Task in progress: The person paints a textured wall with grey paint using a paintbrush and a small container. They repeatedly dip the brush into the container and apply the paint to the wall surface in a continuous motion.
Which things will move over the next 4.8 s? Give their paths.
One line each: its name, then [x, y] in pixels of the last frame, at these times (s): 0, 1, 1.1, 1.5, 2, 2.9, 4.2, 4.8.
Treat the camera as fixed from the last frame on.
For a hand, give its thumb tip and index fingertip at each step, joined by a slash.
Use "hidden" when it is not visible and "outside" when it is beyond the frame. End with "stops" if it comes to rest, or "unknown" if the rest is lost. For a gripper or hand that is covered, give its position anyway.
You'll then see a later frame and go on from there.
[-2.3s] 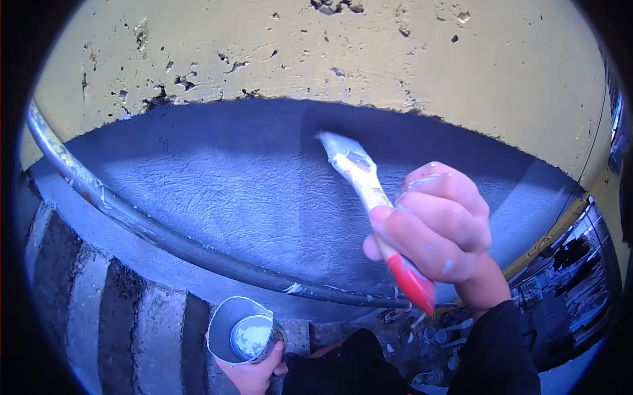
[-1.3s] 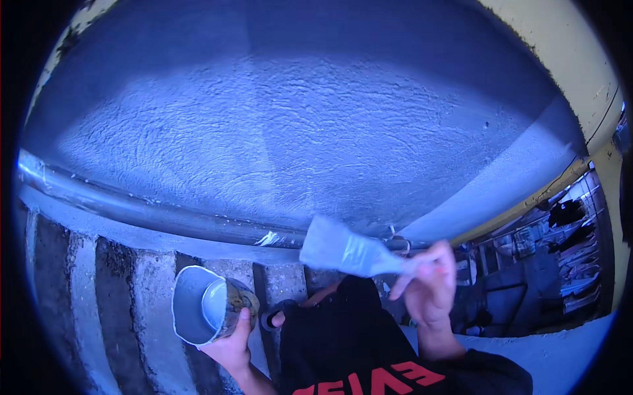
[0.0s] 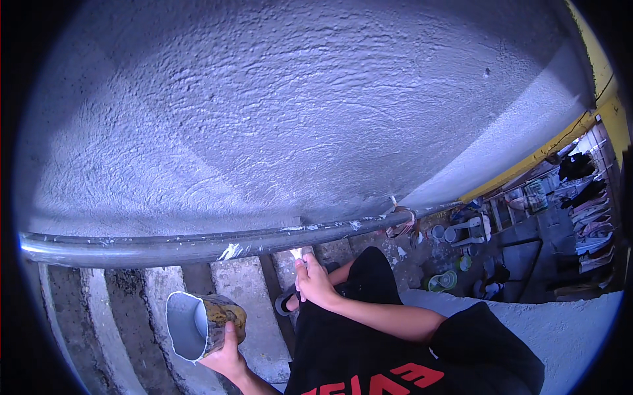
paintbrush with red-tipped handle: [298, 255] [290, 250] [293, 253] [285, 245] [304, 243] [325, 240] [278, 236] [419, 265]
small paint container: [204, 325] [192, 324] [191, 322] [193, 319] [199, 316] [213, 311] [225, 309] [347, 300]
left hand: [223, 322]/[190, 317] [210, 321]/[179, 315] [210, 320]/[179, 313] [214, 317]/[177, 309] [221, 316]/[180, 307] [236, 311]/[196, 299] [256, 308]/[214, 293] [365, 313]/[327, 285]
right hand: [296, 260]/[297, 261] [285, 252]/[287, 245] [289, 257]/[291, 253] [281, 253]/[286, 240] [301, 249]/[302, 244] [324, 244]/[323, 243] [282, 249]/[284, 243] [429, 276]/[424, 272]

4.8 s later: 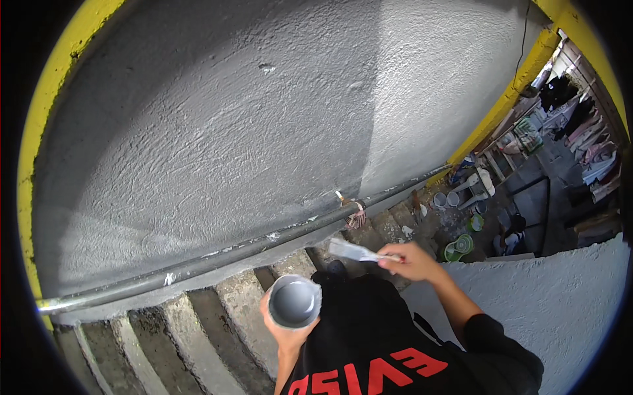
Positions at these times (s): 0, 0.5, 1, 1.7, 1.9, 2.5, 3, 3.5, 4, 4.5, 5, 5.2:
paintbrush with red-tipped handle: [368, 256] [358, 285] [358, 282] [399, 284] [410, 272] [432, 253] [435, 197] [446, 159] [456, 58] [408, 3] [479, 0] [474, 1]
small paint container: [295, 301] [342, 283] [344, 280] [367, 280] [373, 280] [383, 261] [382, 204] [353, 175] [317, 199] [286, 228] [277, 231] [278, 236]
left hand: [317, 311]/[272, 290] [353, 292]/[319, 267] [352, 289]/[322, 265] [382, 288]/[349, 260] [384, 284]/[355, 260] [401, 273]/[363, 239] [404, 231]/[356, 178] [391, 205]/[334, 150] [363, 215]/[315, 173] [322, 239]/[295, 211] [315, 243]/[281, 213] [312, 247]/[275, 218]
right hand: [381, 265]/[377, 261] [383, 290]/[375, 281] [379, 285]/[367, 275] [417, 301]/[413, 289] [426, 284]/[425, 275] [448, 270]/[451, 254] [458, 224]/[454, 195] [460, 188]/[467, 157] [472, 97]/[486, 67] [422, 44]/[434, 12] [481, 23]/[487, 10] [480, 30]/[486, 15]

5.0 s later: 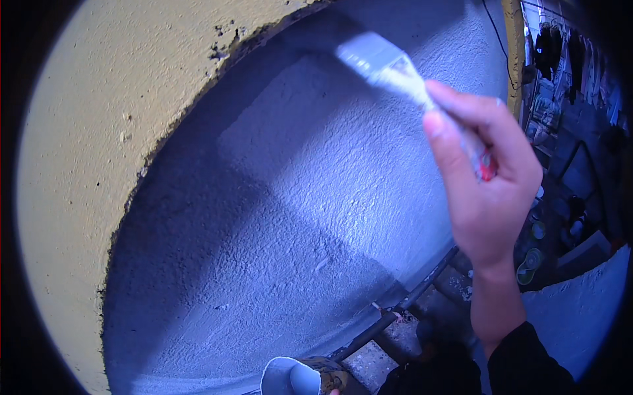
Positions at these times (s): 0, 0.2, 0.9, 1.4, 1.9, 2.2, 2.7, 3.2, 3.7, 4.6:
paintbrush with red-tipped handle: [405, 83] [395, 101] [326, 200] [341, 202] [347, 232] [390, 235] [400, 274] [376, 246] [378, 252] [362, 222]
small paint container: [301, 379] [302, 382] [310, 389] [310, 389] outside [310, 390] [315, 394] outside [317, 390] [310, 393]
left hand: [337, 382]/[302, 365] [335, 385]/[297, 369] [346, 388]/[299, 374] [347, 386]/[289, 375] [340, 393]/[290, 378] [343, 392]/[297, 375] [353, 394]/[304, 379] outside/[295, 382] [351, 392]/[303, 377] [347, 386]/[296, 375]
right hand: [426, 130]/[425, 92] [425, 155]/[426, 114] [384, 258]/[370, 227] [388, 237]/[378, 211] [390, 263]/[377, 239] [417, 281]/[412, 252] [415, 284]/[418, 279] [404, 275]/[400, 255] [404, 285]/[401, 265] [396, 271]/[395, 249]

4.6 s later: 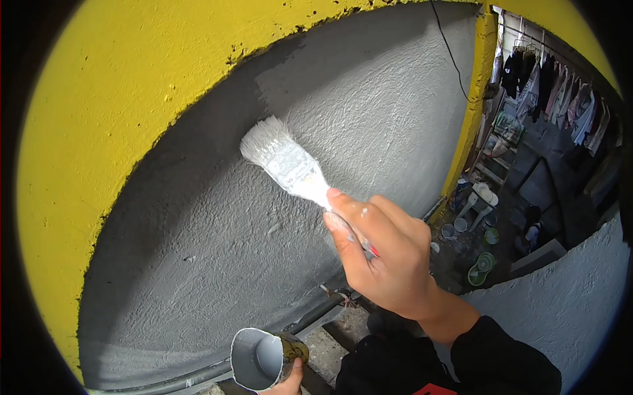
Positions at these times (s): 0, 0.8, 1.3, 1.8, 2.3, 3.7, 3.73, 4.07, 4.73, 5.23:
paintbrush with red-tipped handle: [310, 184] [354, 258] [293, 126] [302, 194] [319, 175] [336, 234] [341, 238] [329, 220] [341, 241] [328, 219]
small paint container: [266, 359] [268, 356] [269, 356] [263, 360] [266, 355] [278, 347] [279, 346] [280, 350] stops
right hand: [335, 225]/[333, 205] [360, 261]/[360, 253] [328, 161]/[318, 132] [331, 224]/[321, 199] [349, 218]/[343, 190] [349, 251]/[343, 236] [352, 255]/[347, 240] [349, 244]/[341, 226] [352, 249]/[352, 245] [348, 244]/[340, 223]

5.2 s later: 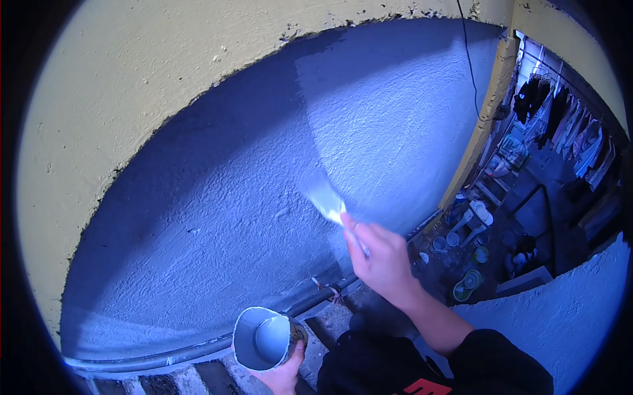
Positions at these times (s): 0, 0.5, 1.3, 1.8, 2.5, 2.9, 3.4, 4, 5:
paintbrush with red-tipped handle: [334, 210] [344, 227] [337, 229] [334, 215] [350, 320] [340, 316] [323, 309] [376, 230] [374, 157]
small paint container: [267, 339] [274, 335] [280, 328] [292, 327] [329, 320] [331, 320] [321, 309] [295, 307] [279, 319]
left hand: [296, 342]/[250, 330] [302, 339]/[260, 326] [314, 335]/[260, 320] [329, 333]/[272, 314] [340, 322]/[303, 304] [339, 322]/[305, 304] [338, 319]/[296, 297] [326, 317]/[274, 293] [309, 323]/[264, 304]
right hand: [350, 237]/[345, 216] [356, 240]/[352, 230] [348, 248]/[344, 236] [350, 236]/[347, 221] [371, 325]/[369, 313] [353, 320]/[360, 311] [341, 318]/[332, 303] [393, 251]/[393, 223] [391, 175]/[392, 154]

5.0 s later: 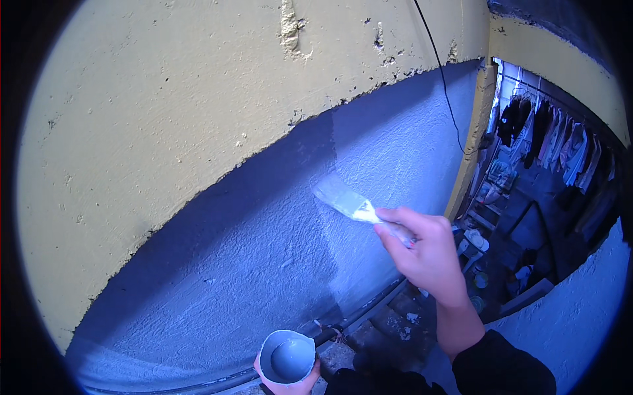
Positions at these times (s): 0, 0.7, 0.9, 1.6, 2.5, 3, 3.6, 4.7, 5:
paintbrush with red-tipped handle: [366, 213] [358, 198] [347, 162] [352, 183] [366, 257] [362, 192] [348, 229] [355, 230] [359, 260]
right hand: [382, 228]/[382, 209] [376, 211]/[376, 203] [370, 180]/[369, 167] [369, 204]/[374, 200] [373, 263]/[375, 259] [375, 220]/[377, 209] [365, 250]/[366, 243] [367, 254]/[364, 232] [371, 272]/[365, 260]

